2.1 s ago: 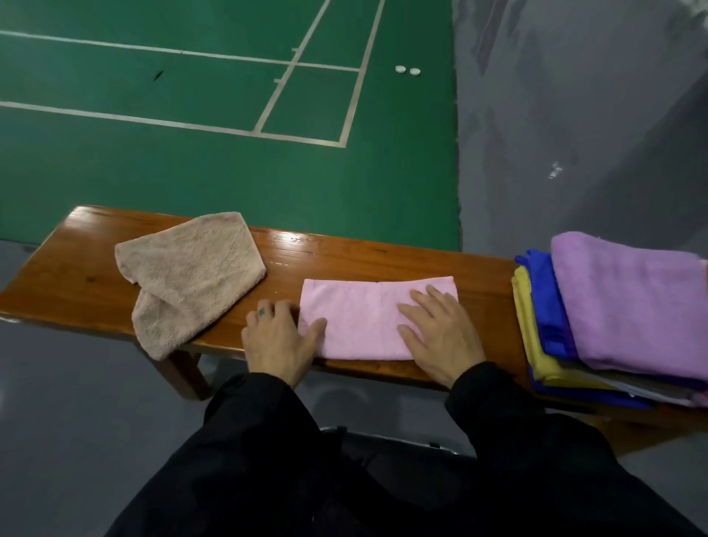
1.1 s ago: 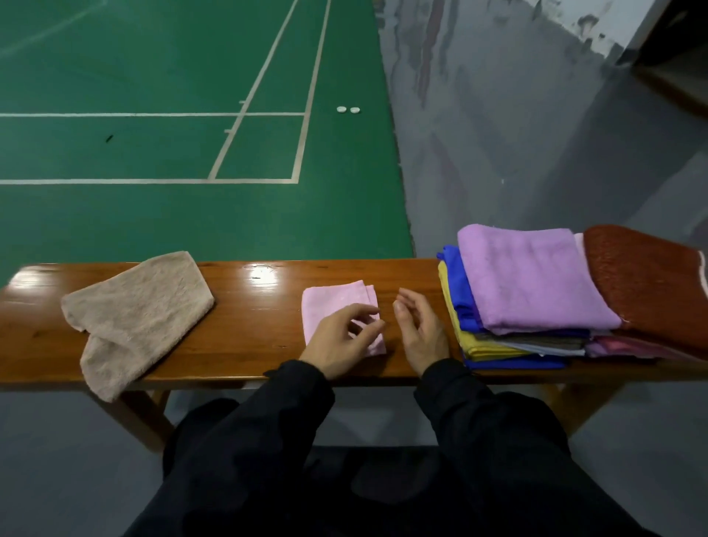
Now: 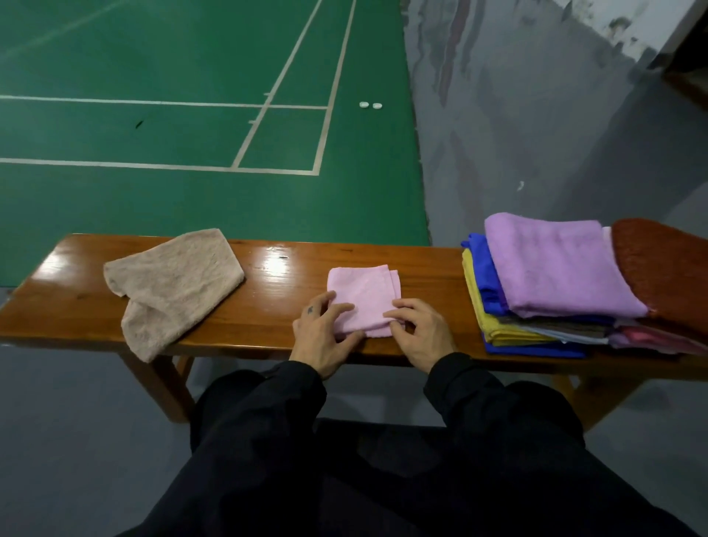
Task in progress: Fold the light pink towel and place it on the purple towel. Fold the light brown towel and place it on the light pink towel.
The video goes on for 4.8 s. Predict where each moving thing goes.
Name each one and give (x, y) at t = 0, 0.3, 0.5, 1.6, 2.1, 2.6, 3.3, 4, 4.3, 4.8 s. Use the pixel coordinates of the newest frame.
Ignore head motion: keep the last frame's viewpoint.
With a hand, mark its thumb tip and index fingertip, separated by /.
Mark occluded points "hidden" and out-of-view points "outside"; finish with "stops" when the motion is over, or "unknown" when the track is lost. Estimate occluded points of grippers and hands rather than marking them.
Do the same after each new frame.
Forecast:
light pink towel: (364, 299) (362, 298) (365, 299) (379, 308) (556, 250) (673, 267) hidden hidden (674, 269) (674, 269)
light brown towel: (173, 289) (173, 289) (173, 289) (173, 289) (173, 289) (173, 289) (173, 289) (236, 304) (313, 305) (351, 305)
left hand: (362, 330)/(352, 309) (361, 330)/(351, 308) (359, 331)/(352, 310) (383, 309)/(380, 296) (582, 248)/(564, 204) (678, 281)/(657, 255) (248, 262)/(255, 269) (234, 304)/(244, 292) (278, 284)/(304, 275) (303, 284)/(309, 277)
right hand: (393, 323)/(386, 317) (385, 301)/(383, 297) (388, 321)/(387, 317) (395, 303)/(407, 286) (598, 250)/(624, 230) outside/(702, 255) (264, 280)/(258, 266) (303, 295)/(314, 288) (345, 277)/(322, 291) (400, 251)/(387, 254)

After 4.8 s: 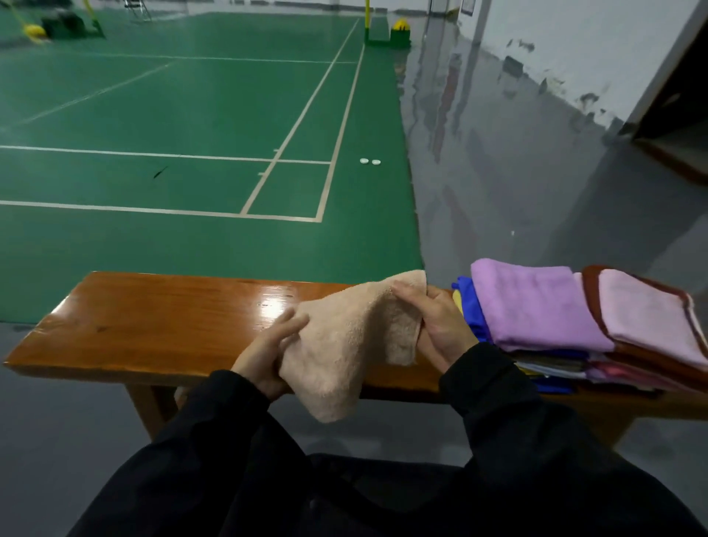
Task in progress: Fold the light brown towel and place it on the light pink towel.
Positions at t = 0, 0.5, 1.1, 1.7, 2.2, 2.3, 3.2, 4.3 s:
light brown towel: (352, 338) (355, 304) (341, 322) (346, 329) (348, 343) (350, 348) stops
left hand: (310, 317)/(314, 312) (282, 285)/(282, 272) (293, 301)/(279, 294) (296, 364)/(281, 331) (275, 346)/(268, 343) (278, 346)/(269, 343) (284, 300)/(288, 307) (287, 380)/(286, 390)
right hand: (395, 289)/(384, 292) (415, 263)/(403, 266) (395, 284)/(399, 268) (408, 346)/(406, 336) (402, 324)/(414, 313) (398, 323)/(418, 309) (373, 296)/(377, 296) (411, 373)/(423, 376)

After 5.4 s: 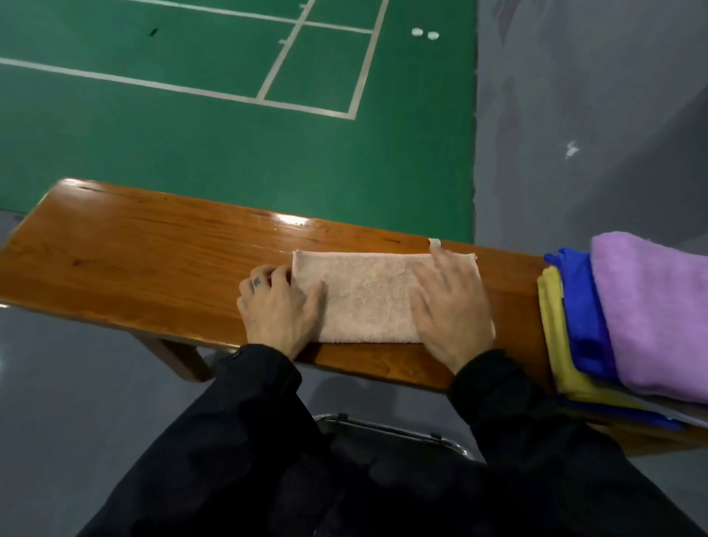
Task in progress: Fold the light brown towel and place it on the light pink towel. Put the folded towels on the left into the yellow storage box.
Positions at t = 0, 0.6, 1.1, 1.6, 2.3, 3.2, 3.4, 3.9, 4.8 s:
light brown towel: (382, 297) (378, 303) (409, 295) (412, 300) (537, 310) (694, 318) outside outside (567, 302)
towel stack with purple, blue and yellow towels: (636, 327) (636, 327) (636, 327) (636, 327) (636, 327) (636, 327) (636, 327) (671, 348) (547, 322)
left hand: (318, 281)/(283, 269) (313, 265)/(286, 232) (456, 286)/(440, 260) (404, 306)/(370, 278) (529, 277)/(531, 284) (690, 336)/(659, 279) (696, 319)/(578, 273) (655, 327)/(578, 315) (539, 312)/(497, 291)
right hand: (415, 287)/(417, 263) (487, 313)/(491, 287) (480, 311)/(487, 285) (445, 319)/(442, 291) (607, 317)/(574, 274) (707, 339)/(675, 302) outside outside (647, 330)/(628, 321)

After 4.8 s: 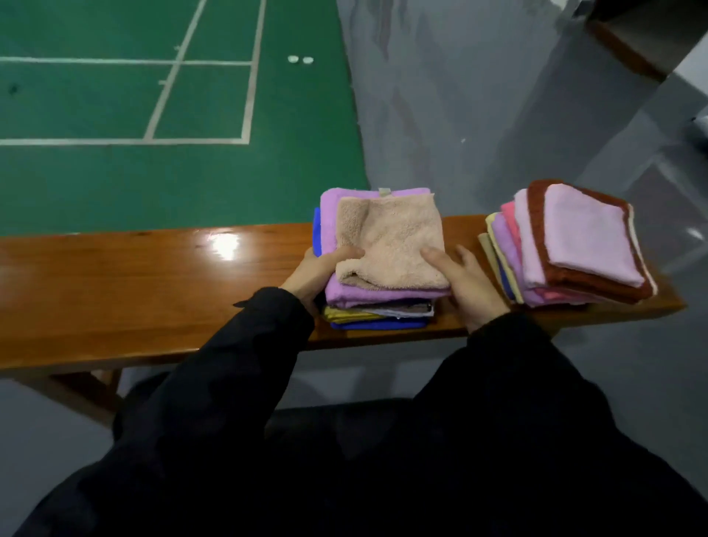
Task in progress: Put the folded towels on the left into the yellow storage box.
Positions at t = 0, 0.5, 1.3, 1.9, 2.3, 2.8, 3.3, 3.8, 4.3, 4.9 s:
light brown towel: (389, 240) (345, 209) outside hidden hidden hidden hidden hidden hidden hidden
towel stack with purple, blue and yellow towels: (379, 259) (345, 243) (706, 60) hidden hidden hidden hidden hidden hidden hidden
left hand: (367, 252)/(351, 249) (333, 265)/(330, 254) (559, 152)/(524, 161) outside unknown
right hand: (421, 239)/(442, 245) (387, 248)/(375, 262) (693, 184)/(624, 197) unknown

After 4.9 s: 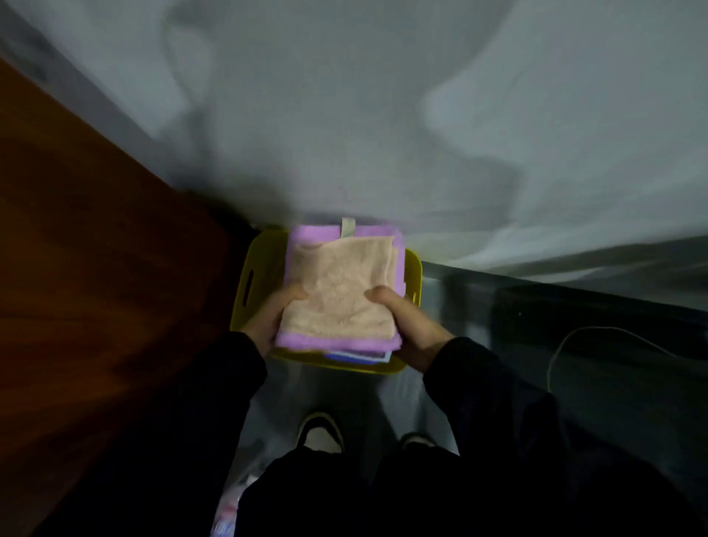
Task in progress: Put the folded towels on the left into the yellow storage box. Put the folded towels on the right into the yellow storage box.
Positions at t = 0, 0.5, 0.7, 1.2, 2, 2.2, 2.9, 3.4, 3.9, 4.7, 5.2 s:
light brown towel: (342, 288) (362, 311) (374, 300) stops
towel stack with purple, blue and yellow towels: (342, 295) (365, 307) (373, 297) stops
left hand: (316, 297)/(325, 293) (348, 308)/(345, 307) (338, 303)/(324, 299) unknown
right hand: (362, 297)/(361, 288) (371, 299)/(377, 300) (367, 317)/(375, 308) unknown

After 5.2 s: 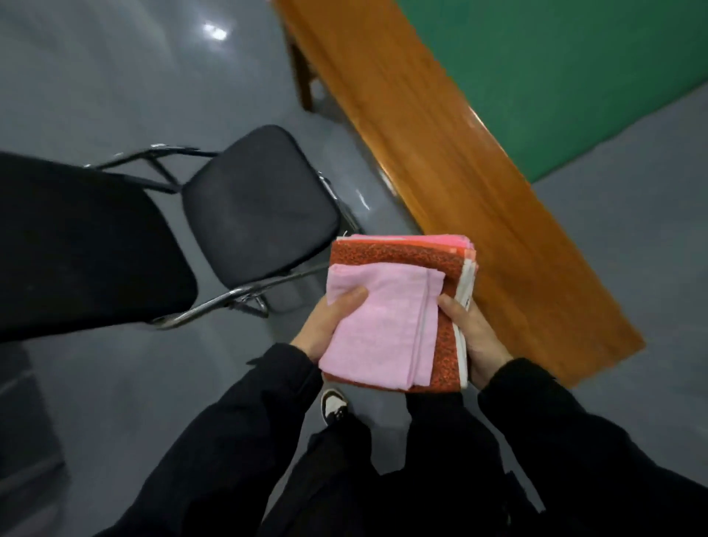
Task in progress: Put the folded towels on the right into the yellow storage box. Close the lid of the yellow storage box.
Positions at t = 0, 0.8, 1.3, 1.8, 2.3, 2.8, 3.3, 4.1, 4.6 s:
light pink towel: (382, 324) outside outside outside outside outside outside outside outside
towel stack with rust-brown and pink towels: (398, 313) outside outside outside outside outside outside outside outside
left hand: (369, 289)/(373, 286) outside outside outside outside outside outside outside outside
right hand: (429, 298)/(429, 279) outside outside outside outside outside outside outside outside

